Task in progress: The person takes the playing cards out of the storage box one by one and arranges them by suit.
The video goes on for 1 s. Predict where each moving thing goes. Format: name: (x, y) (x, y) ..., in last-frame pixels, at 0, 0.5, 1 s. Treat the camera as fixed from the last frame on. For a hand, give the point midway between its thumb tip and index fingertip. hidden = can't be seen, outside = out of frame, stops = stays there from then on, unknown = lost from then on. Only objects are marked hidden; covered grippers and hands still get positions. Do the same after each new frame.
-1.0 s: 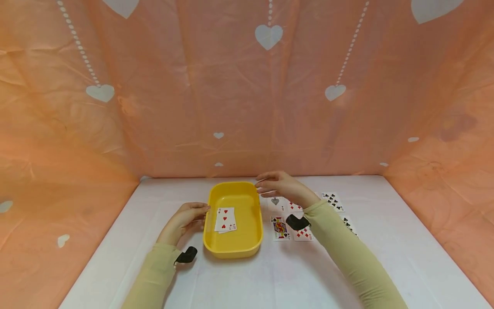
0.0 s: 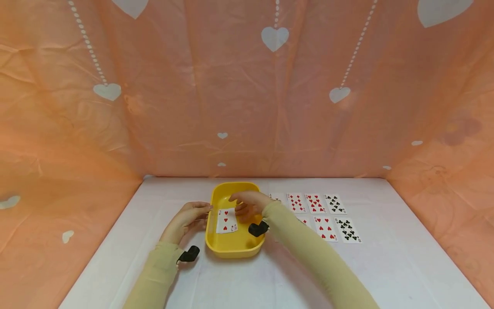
right hand: (230, 203) (228, 205) (223, 214)

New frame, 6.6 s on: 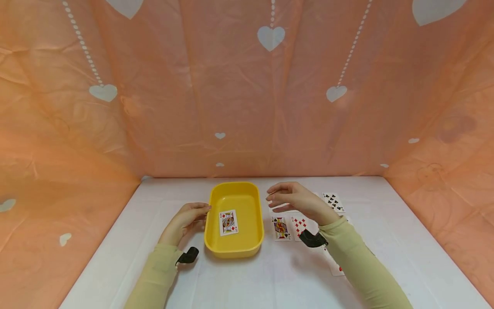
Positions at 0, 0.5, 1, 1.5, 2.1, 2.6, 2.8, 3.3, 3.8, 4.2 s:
king of diamonds playing card: (228, 222) (228, 222) (226, 224) (223, 224) (224, 224) (225, 227) (225, 227) (225, 230) (225, 226) (227, 210)

